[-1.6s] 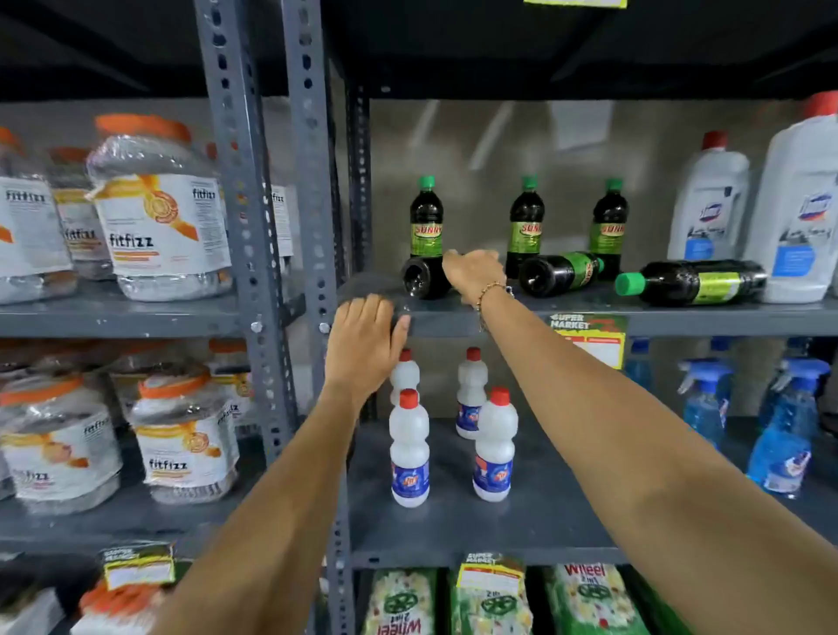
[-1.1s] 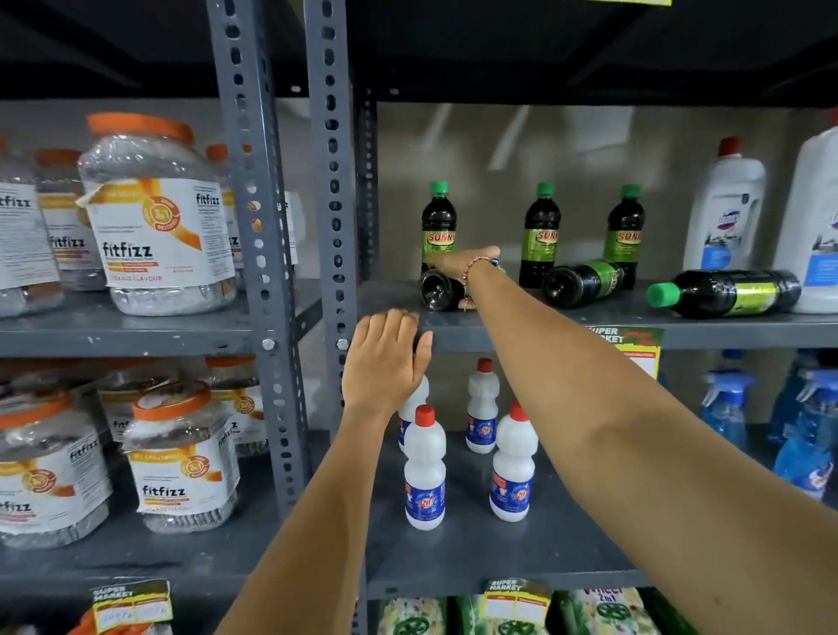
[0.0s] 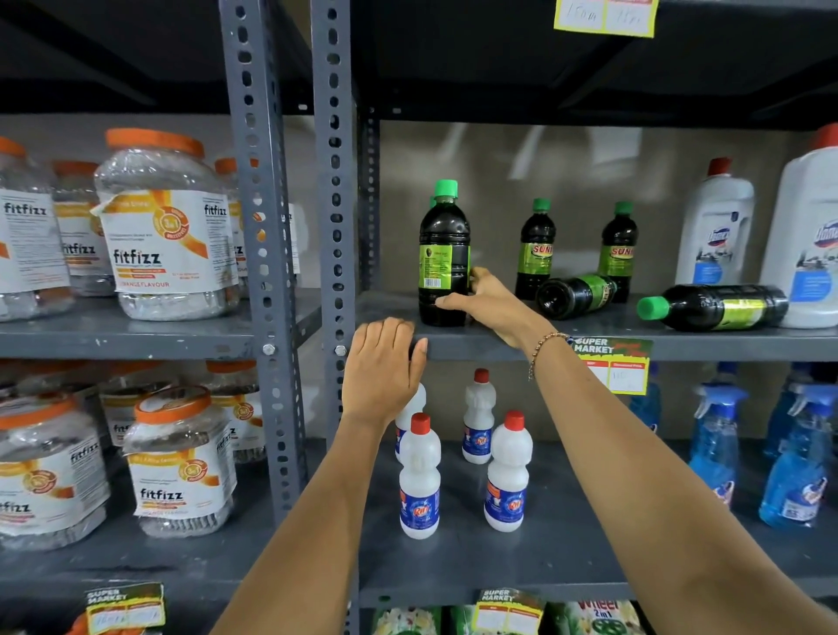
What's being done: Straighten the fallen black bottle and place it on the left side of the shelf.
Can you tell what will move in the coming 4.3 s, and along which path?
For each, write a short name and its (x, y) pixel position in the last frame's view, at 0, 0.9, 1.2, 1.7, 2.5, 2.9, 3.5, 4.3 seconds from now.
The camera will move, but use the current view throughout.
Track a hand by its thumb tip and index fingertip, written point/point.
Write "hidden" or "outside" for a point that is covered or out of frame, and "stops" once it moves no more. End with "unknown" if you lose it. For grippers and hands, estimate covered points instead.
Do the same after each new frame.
left hand: (417, 337)/(402, 334) (417, 338)/(403, 335) (417, 337)/(402, 335) (417, 336)/(402, 333) (417, 337)/(402, 334) (417, 336)/(403, 334) (420, 332)/(406, 337) (441, 303)/(431, 300)
right hand: (436, 304)/(449, 278) (434, 311)/(471, 274) (440, 307)/(470, 276) (434, 310)/(457, 285) (428, 309)/(461, 289) (423, 305)/(469, 290) (424, 305)/(472, 293) (463, 305)/(464, 284)

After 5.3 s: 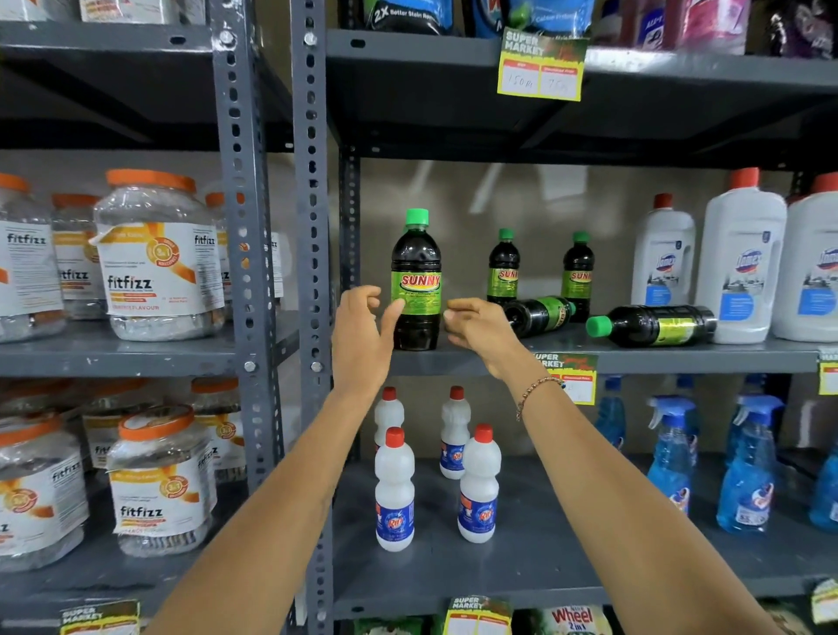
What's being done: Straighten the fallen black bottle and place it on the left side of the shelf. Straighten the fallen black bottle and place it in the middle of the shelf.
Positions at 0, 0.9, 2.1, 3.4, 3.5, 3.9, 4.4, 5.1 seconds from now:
black bottle with green cap: (540, 314) (521, 319) (524, 280) stops
left hand: (409, 307)/(391, 299) (489, 355)/(470, 350) stops
right hand: (453, 315)/(449, 311) (511, 290)/(546, 289) (518, 308)/(529, 297) (514, 320)/(548, 291) (514, 318)/(548, 291) (516, 321)/(547, 292) stops

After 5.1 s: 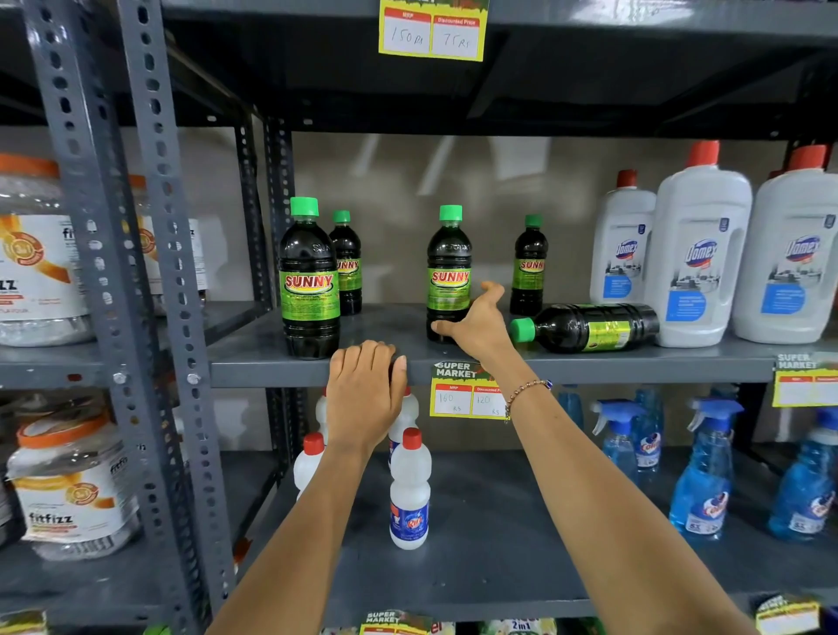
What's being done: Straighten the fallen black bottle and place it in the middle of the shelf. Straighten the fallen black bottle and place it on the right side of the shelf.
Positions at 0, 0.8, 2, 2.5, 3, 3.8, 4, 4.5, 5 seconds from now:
black bottle with green cap: (589, 327) (589, 327) (589, 327) (589, 327) (589, 327) (589, 327) (587, 332) (587, 296) (587, 280)
left hand: (395, 357)/(385, 359) (413, 323)/(395, 330) (458, 348)/(436, 323) (458, 349)/(436, 323) (456, 351)/(436, 325) (543, 367)/(519, 357) (543, 366)/(514, 355) (540, 357)/(518, 353) (541, 358)/(521, 353)
right hand: (437, 327)/(480, 288) (448, 322)/(488, 291) (470, 335)/(465, 317) (469, 336)/(467, 314) (470, 339)/(465, 318) (588, 339)/(568, 290) (589, 354)/(561, 308) (560, 307)/(566, 278) (556, 289)/(572, 275)

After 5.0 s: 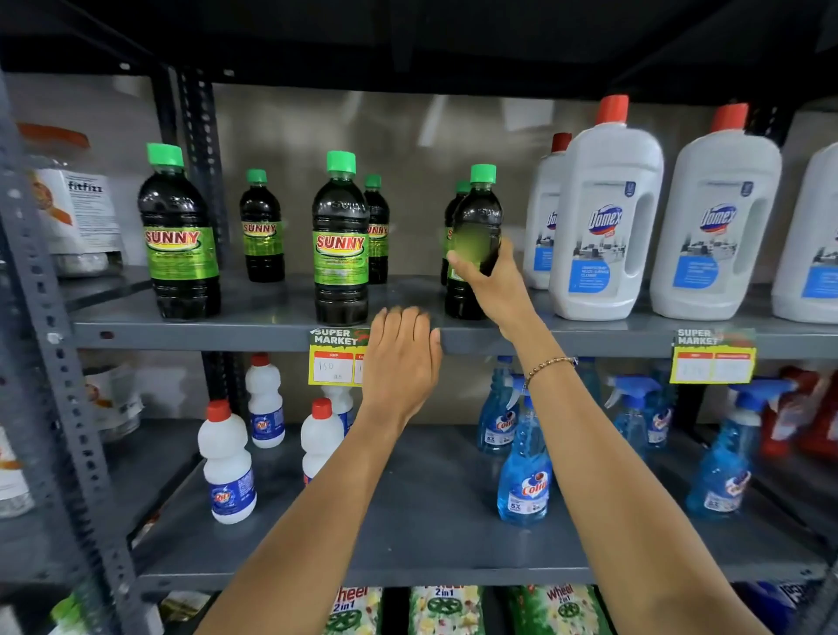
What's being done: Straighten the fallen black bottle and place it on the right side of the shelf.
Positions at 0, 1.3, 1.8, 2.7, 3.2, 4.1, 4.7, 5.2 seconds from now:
left hand: (429, 326)/(417, 322) (428, 328)/(418, 321) (429, 328)/(417, 322) (429, 328)/(419, 321) (430, 329)/(418, 321) (456, 296)/(422, 283) (484, 306)/(465, 284) (486, 313)/(457, 283)
right hand: (449, 255)/(478, 242) (448, 285)/(492, 260) (451, 286)/(495, 256) (445, 294)/(486, 268) (439, 292)/(482, 272) (476, 289)/(501, 275) (486, 303)/(487, 287) (492, 309)/(494, 288)

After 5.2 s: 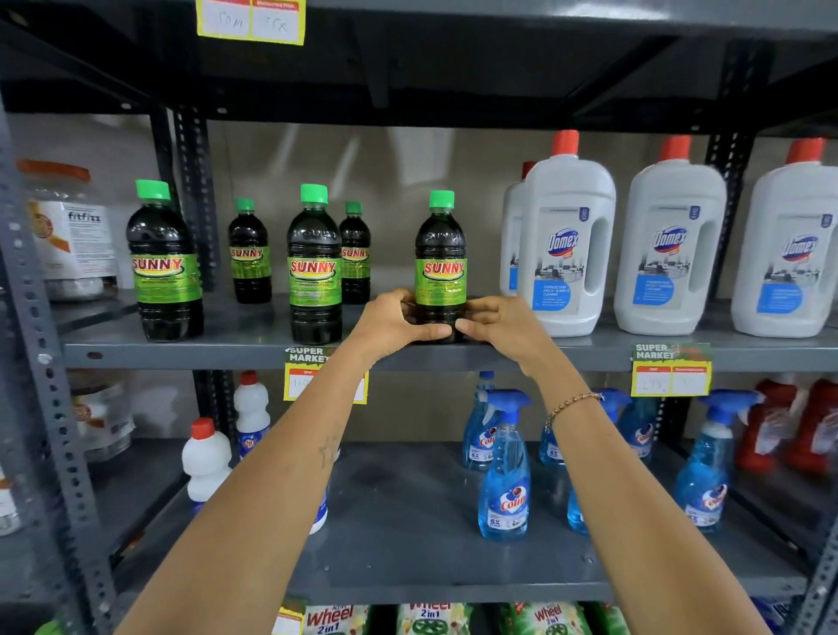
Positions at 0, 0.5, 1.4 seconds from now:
left hand: (451, 330)/(426, 303) (454, 330)/(432, 300) (436, 333)/(411, 314)
right hand: (457, 327)/(462, 307) (459, 327)/(464, 307) (483, 328)/(484, 326)

